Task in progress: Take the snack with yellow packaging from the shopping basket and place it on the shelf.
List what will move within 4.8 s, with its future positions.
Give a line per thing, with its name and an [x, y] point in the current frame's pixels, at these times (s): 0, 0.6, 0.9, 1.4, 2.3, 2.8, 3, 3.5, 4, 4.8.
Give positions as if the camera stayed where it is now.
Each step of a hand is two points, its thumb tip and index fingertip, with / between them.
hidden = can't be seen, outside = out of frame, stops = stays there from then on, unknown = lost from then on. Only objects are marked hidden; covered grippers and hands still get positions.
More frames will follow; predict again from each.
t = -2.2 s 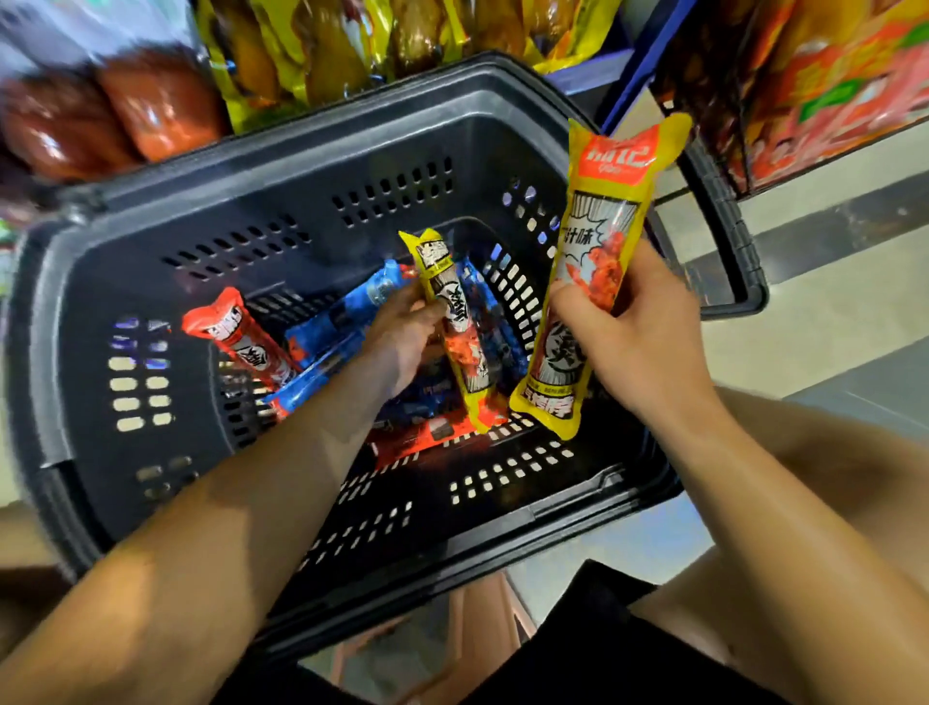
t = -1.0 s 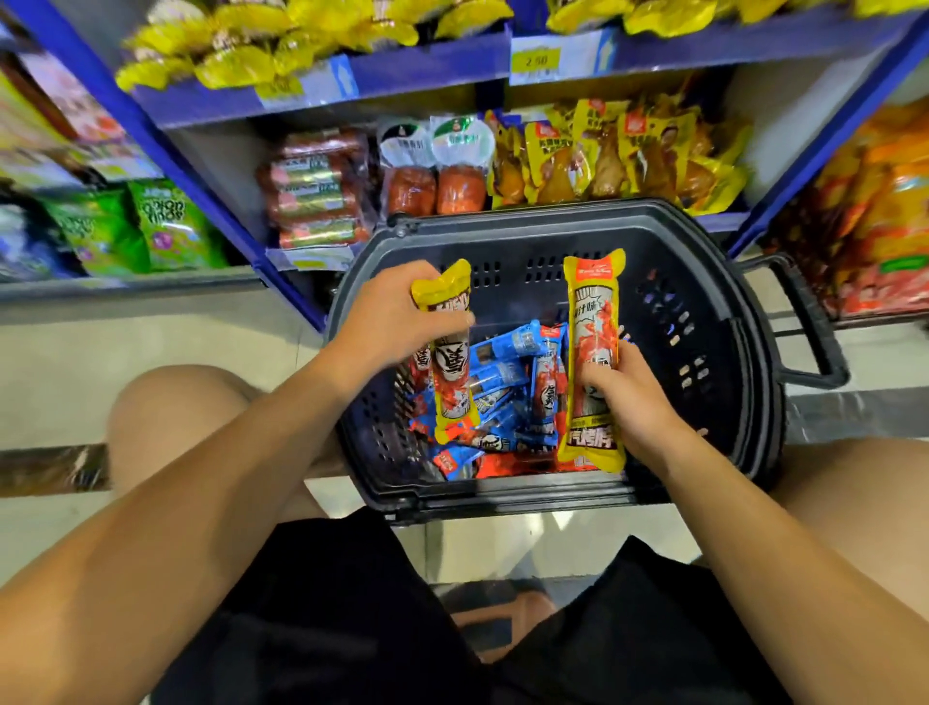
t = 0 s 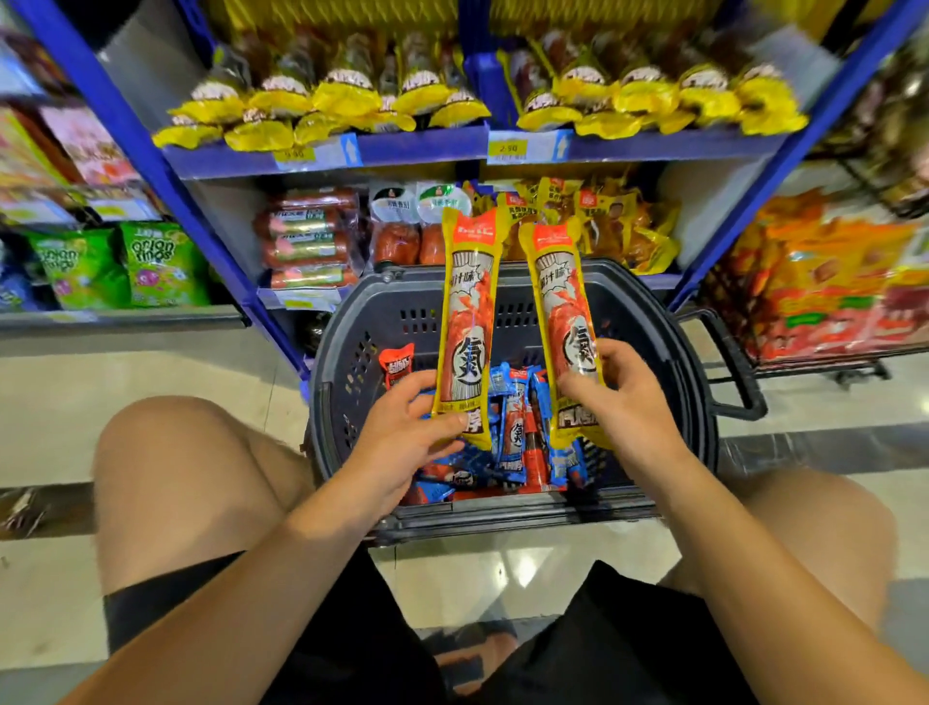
yellow snack stick pack: [467, 323] [395, 180] [296, 86] [305, 59] [312, 45] [306, 53] stops
yellow snack stick pack: [565, 327] [536, 157] [478, 99] [453, 94] [448, 94] [558, 95] [681, 65] [686, 20] [686, 12] [686, 12]
left hand: [466, 424]/[459, 383] [399, 273]/[398, 244] [302, 142]/[306, 141] [282, 18]/[282, 100] [320, 86]/[297, 29] [471, 117]/[452, 37] [544, 105]/[528, 23] [561, 98]/[549, 11] [562, 124]/[549, 48] [554, 237]/[542, 180]
right hand: [562, 377]/[573, 349] [550, 204]/[561, 175] [490, 148]/[503, 121] [468, 137]/[479, 117] [461, 132]/[478, 118] [561, 147]/[574, 135] [672, 119]/[690, 112] [694, 25]/[711, 75] [666, 136]/[707, 70] [625, 220]/[651, 156]

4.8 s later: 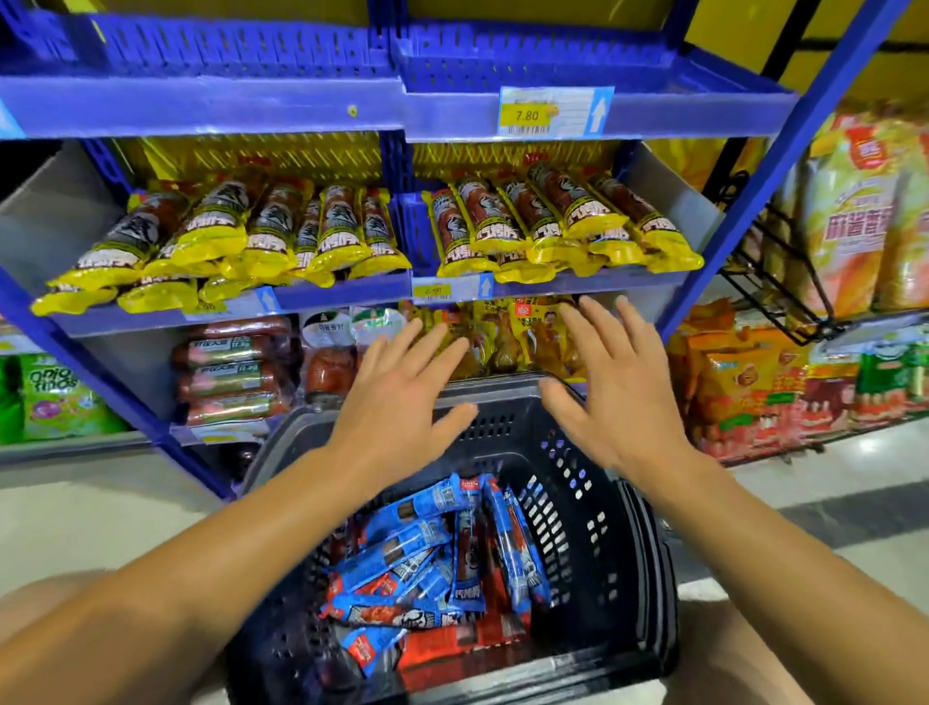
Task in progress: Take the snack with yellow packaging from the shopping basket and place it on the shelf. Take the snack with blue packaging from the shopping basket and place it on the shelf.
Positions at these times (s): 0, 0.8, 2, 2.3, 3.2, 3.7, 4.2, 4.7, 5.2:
blue snack stick pack: [414, 509] [414, 509] [413, 499] [423, 511] [403, 532] [403, 496] [430, 422] [299, 142] outside
blue snack stick pack: [386, 555] [393, 549] [490, 524] [505, 517] [492, 522] [501, 507] [579, 414] [537, 154] [266, 0]
left hand: [476, 400]/[464, 332] [420, 610]/[407, 587] [418, 501]/[413, 484] [444, 515]/[439, 483] [407, 539]/[418, 537] [374, 614]/[400, 577] [399, 545]/[413, 519] [297, 294]/[305, 262] outside
right hand: [547, 377]/[567, 308] [481, 555]/[487, 494] [504, 529]/[507, 543] [519, 523]/[517, 530] [507, 526]/[504, 547] [520, 541]/[507, 563] [592, 493]/[579, 501] [550, 263]/[549, 241] [261, 52]/[272, 58]

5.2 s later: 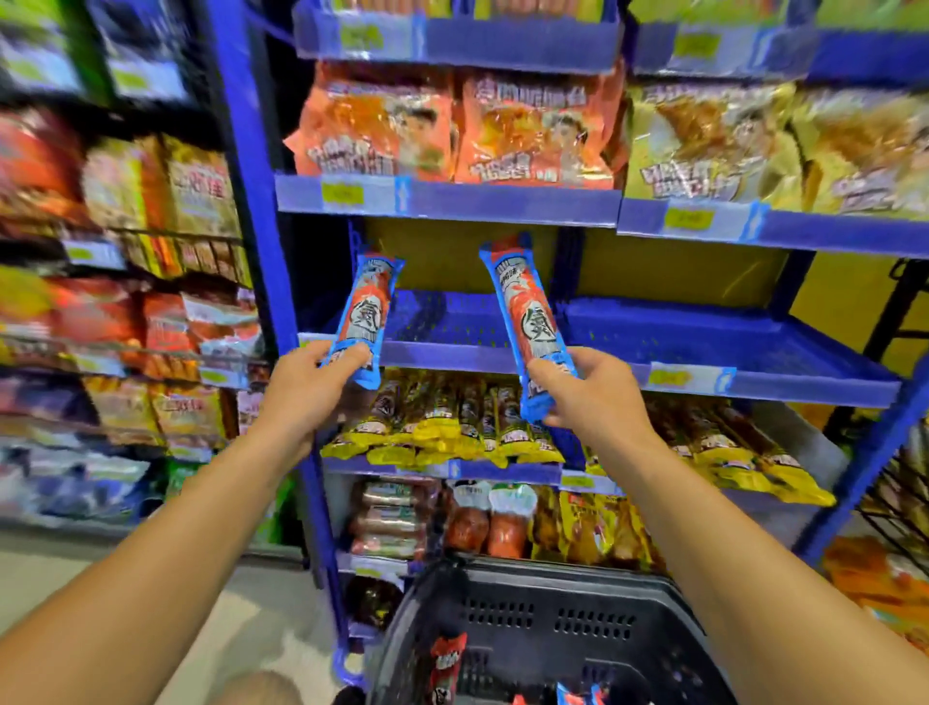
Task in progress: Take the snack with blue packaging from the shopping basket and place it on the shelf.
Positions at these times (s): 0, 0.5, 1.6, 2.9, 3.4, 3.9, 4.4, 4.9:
blue snack stick pack: [364, 315] [337, 314] hidden hidden [338, 318] stops
blue snack stick pack: [528, 327] [472, 319] [462, 329] [397, 314] [389, 320] stops
left hand: [365, 347]/[367, 360] [331, 302]/[310, 294] [410, 328]/[408, 287] [384, 337]/[384, 314] [433, 386]/[426, 336] [554, 658]/[540, 586] outside outside
right hand: [531, 360]/[533, 360] [477, 339]/[480, 340] [465, 332]/[468, 339] [469, 366]/[481, 331] [471, 418]/[486, 352] [590, 673]/[601, 595] outside/[632, 665] outside

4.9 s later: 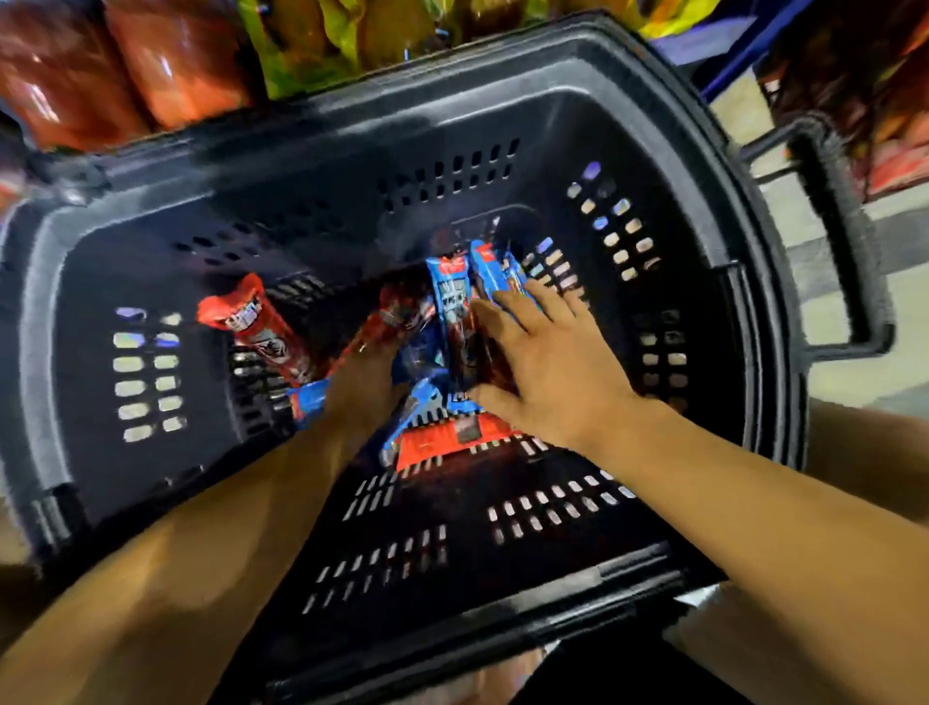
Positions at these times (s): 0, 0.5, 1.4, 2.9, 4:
blue snack stick pack: [370, 385] [406, 362] [440, 346] [521, 330] hidden
left hand: [412, 382]/[402, 329] [429, 392]/[419, 334] [390, 434]/[384, 395] [467, 352]/[451, 348] unknown
right hand: [470, 391]/[481, 301] [485, 380]/[471, 284] [495, 345]/[513, 331] [530, 352]/[531, 350] unknown

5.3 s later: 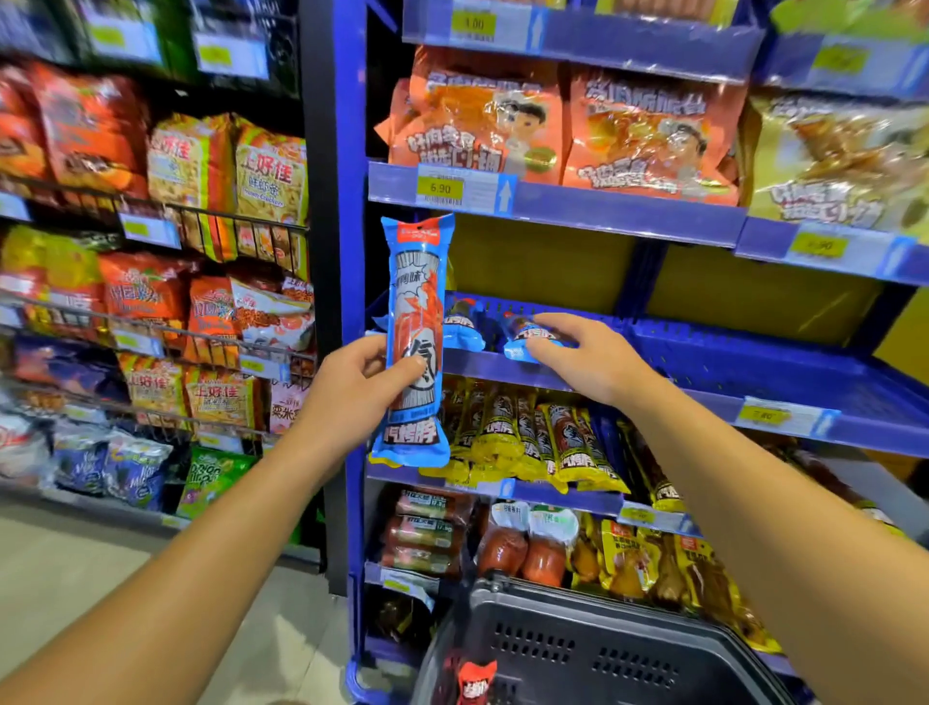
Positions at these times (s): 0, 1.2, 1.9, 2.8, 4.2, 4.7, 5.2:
blue snack stick pack: [525, 334] hidden hidden [500, 322] stops
blue snack stick pack: [415, 342] [554, 352] [618, 344] [578, 338] hidden hidden hidden
left hand: [419, 355]/[419, 352] [546, 406]/[552, 371] [647, 360]/[611, 331] [611, 366]/[588, 330] outside/[616, 703] outside outside
right hand: [527, 336]/[528, 316] [615, 369]/[633, 335] [670, 384]/[685, 350] [648, 385]/[652, 356] outside outside outside

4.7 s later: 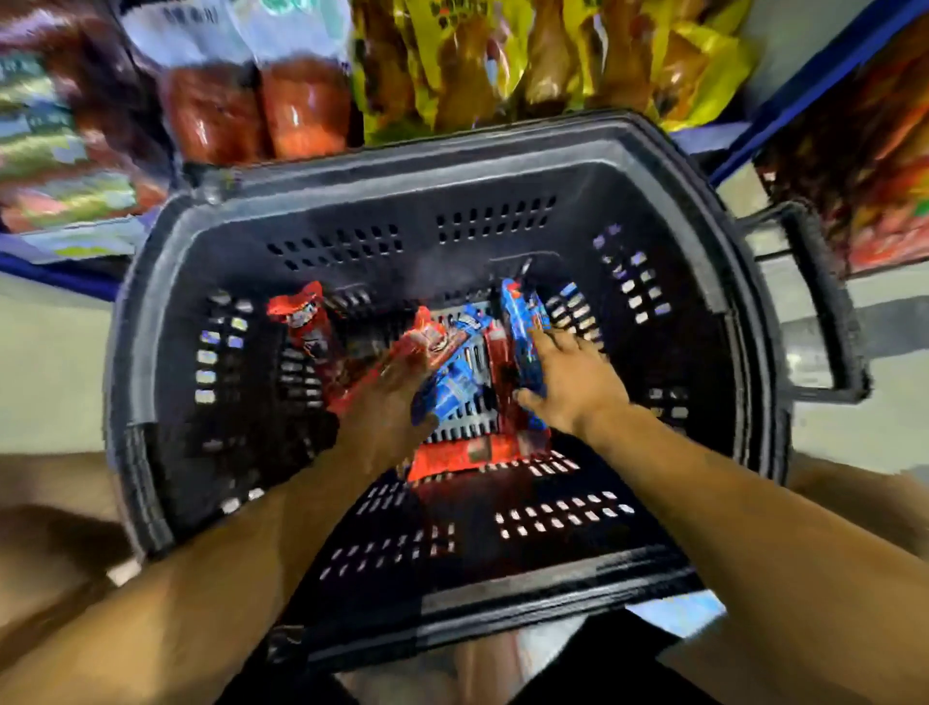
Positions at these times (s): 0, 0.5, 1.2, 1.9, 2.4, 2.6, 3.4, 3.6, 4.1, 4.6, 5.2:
blue snack stick pack: [523, 349] [517, 346] [505, 359] [499, 386] [506, 470] [507, 491] hidden hidden hidden hidden hidden
blue snack stick pack: [443, 395] [445, 417] [448, 405] [388, 370] [351, 367] [317, 367] hidden hidden hidden hidden hidden
left hand: [437, 418]/[427, 365] [436, 442]/[427, 397] [429, 424]/[430, 385] [340, 501]/[388, 421] [313, 595]/[263, 444] [276, 674]/[282, 560] unknown
right hand: [515, 391]/[537, 324] [500, 393]/[536, 365] [488, 388]/[515, 378] [487, 405]/[506, 422] [477, 569]/[483, 493] [472, 611]/[497, 533] unknown

